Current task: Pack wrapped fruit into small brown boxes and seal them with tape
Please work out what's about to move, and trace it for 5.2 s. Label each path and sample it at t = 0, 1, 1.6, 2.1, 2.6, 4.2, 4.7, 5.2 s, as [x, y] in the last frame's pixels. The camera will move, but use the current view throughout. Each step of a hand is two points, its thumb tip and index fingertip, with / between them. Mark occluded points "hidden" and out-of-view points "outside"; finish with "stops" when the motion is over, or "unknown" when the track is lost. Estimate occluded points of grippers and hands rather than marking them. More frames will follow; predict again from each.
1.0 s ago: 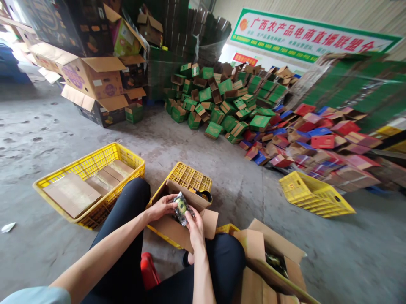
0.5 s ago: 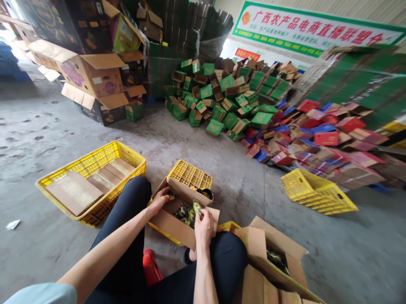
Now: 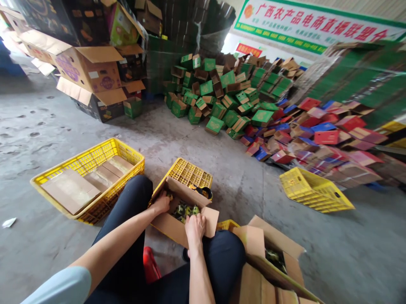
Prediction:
yellow and black tape dispenser: [203, 192] [203, 192] [203, 192] [203, 192] [203, 192] [214, 183] [197, 215] [198, 215]
plastic-wrapped yellow fruit: [169, 197] [185, 213] [183, 209] [185, 208] [184, 205] hidden hidden hidden
left hand: [173, 204]/[172, 200] [182, 204]/[179, 204] [177, 196]/[173, 201] [181, 209]/[184, 206] [180, 206]/[183, 202] [175, 198]/[175, 191] unknown
right hand: [190, 216]/[188, 218] [193, 207]/[190, 206] [193, 207]/[190, 206] [195, 207]/[192, 206] [192, 208]/[191, 205] [213, 191]/[215, 187] [196, 219]/[197, 219] [198, 220]/[198, 220]

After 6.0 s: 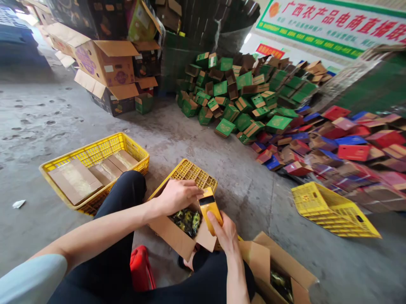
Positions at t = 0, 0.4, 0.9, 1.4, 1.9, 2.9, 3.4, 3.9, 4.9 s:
yellow and black tape dispenser: [211, 212] [223, 186] [207, 186] [202, 192] stops
plastic-wrapped yellow fruit: hidden hidden hidden hidden hidden hidden [170, 205] [173, 206] [181, 206]
strip of clear tape: hidden hidden [200, 177] [202, 181] [196, 215] [199, 215] [202, 221] [204, 221] [198, 217]
left hand: [202, 194]/[201, 194] [219, 195]/[216, 198] [205, 172]/[201, 184] [207, 173]/[203, 189] [205, 187]/[201, 204] [203, 207]/[200, 210] [177, 203]/[175, 194] unknown
right hand: [210, 212]/[211, 219] [222, 188]/[221, 200] [206, 189]/[207, 190] [211, 181]/[203, 177] [213, 222]/[201, 221] [200, 213]/[198, 215] [207, 212]/[206, 213] [209, 212]/[208, 210] [205, 209]/[206, 207]

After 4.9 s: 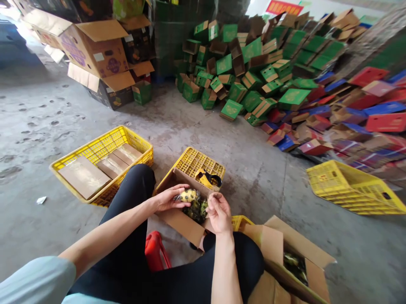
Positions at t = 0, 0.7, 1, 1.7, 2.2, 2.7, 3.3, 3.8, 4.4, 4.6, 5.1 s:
strip of clear tape: [205, 206] [203, 206] [203, 206] [204, 204] [200, 201] [204, 200] [201, 198] [202, 201] [196, 196] hidden hidden
left hand: [186, 188]/[189, 186] [184, 187]/[188, 193] [185, 190]/[189, 192] [187, 197]/[184, 173] [188, 202]/[190, 189] [186, 191]/[192, 190] [187, 192]/[190, 183] [187, 201]/[194, 186] [184, 184]/[189, 188] stops
right hand: [212, 198]/[213, 196] [210, 197]/[211, 193] [212, 196]/[213, 192] [212, 197]/[213, 190] [207, 196]/[208, 190] [215, 197]/[216, 191] [215, 194]/[210, 192] [222, 194]/[214, 193] [202, 198]/[203, 192] [198, 197]/[200, 190] [197, 194]/[200, 187]

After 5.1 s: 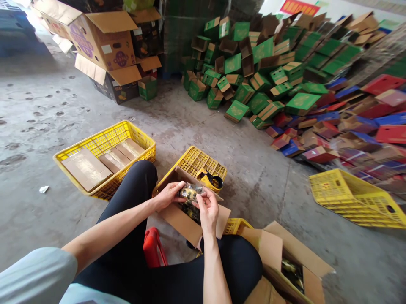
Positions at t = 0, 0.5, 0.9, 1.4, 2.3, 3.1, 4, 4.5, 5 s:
plastic-wrapped yellow fruit: [191, 193] [189, 191] [191, 192] [192, 201] [192, 202] [190, 196] [190, 194] [191, 202] [194, 201]
left hand: [186, 181]/[190, 187] [191, 200]/[188, 182] [193, 199]/[189, 180] [191, 209]/[193, 184] [188, 209]/[193, 182] [189, 204]/[191, 179] [190, 199]/[189, 177] [189, 192]/[190, 196] [189, 189]/[192, 192]
right hand: [198, 194]/[202, 187] [195, 194]/[201, 187] [196, 193]/[206, 184] [208, 194]/[213, 186] [206, 194]/[203, 191] [198, 196]/[194, 195] [200, 194]/[198, 192] [201, 193]/[198, 194] [204, 196]/[201, 194]

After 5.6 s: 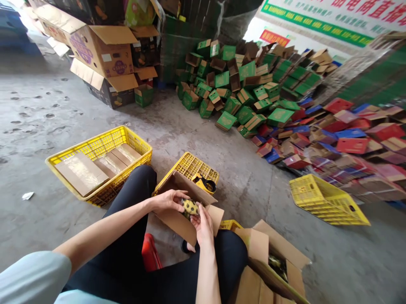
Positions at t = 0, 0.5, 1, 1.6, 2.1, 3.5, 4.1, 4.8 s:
plastic-wrapped yellow fruit: [190, 207] [186, 204] [184, 201] [185, 201] [188, 205] [187, 200] stops
left hand: [183, 211]/[190, 198] [184, 195]/[184, 202] [181, 195]/[182, 197] [181, 192]/[183, 194] [180, 198]/[186, 189] [180, 191]/[177, 192] [181, 196]/[182, 189] [181, 196]/[184, 184]
right hand: [200, 204]/[197, 202] [195, 204]/[195, 197] [194, 203]/[191, 199] [193, 203]/[195, 196] [198, 203]/[197, 202] [196, 205]/[197, 198] [191, 208]/[190, 208] [190, 203]/[190, 197]

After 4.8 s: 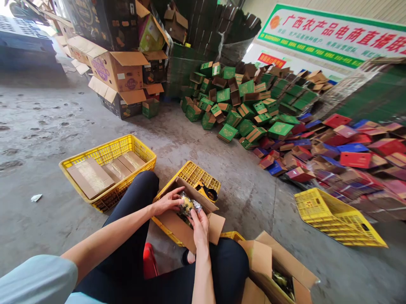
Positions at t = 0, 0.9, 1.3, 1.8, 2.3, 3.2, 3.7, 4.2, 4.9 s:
plastic-wrapped yellow fruit: [188, 206] [186, 212] [187, 210] [177, 200] hidden hidden hidden hidden hidden
plastic-wrapped green fruit: hidden hidden hidden hidden [186, 212] [187, 209] [192, 211] [192, 213] [187, 203]
left hand: [184, 201]/[186, 190] [185, 204]/[186, 202] [184, 202]/[184, 194] [176, 193]/[179, 186] [177, 196]/[179, 188] [185, 207]/[190, 202] [187, 211]/[190, 207] [186, 204]/[190, 206] [184, 199]/[188, 202]
right hand: [192, 209]/[192, 203] [195, 209]/[192, 207] [197, 209]/[194, 209] [180, 200]/[177, 199] [190, 214]/[189, 209] [197, 210]/[196, 204] [200, 210]/[198, 210] [202, 210]/[199, 210] [188, 213]/[185, 210]

